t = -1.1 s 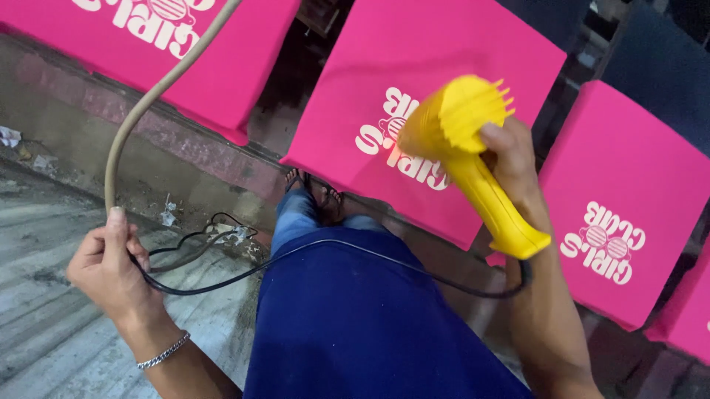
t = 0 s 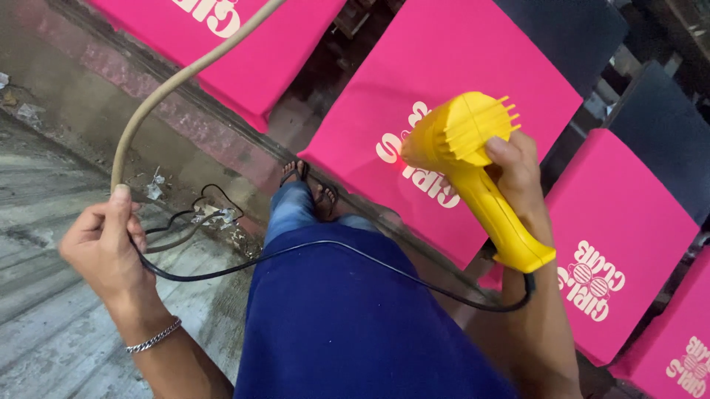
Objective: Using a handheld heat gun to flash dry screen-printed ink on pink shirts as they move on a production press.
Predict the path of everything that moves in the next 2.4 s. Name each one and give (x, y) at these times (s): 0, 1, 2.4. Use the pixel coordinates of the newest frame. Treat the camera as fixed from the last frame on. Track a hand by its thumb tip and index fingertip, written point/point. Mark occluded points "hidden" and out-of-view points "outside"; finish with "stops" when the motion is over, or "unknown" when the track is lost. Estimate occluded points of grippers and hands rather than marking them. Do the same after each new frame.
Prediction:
yellow heat gun: (472, 164) (549, 157) (486, 71)
beige and black power cable: (133, 124) (198, 47) outside
left hand: (122, 188)/(137, 209) (140, 128)/(155, 150) outside/(136, 13)
right hand: (486, 140)/(471, 151) (631, 164)/(553, 128) (507, 42)/(504, 75)

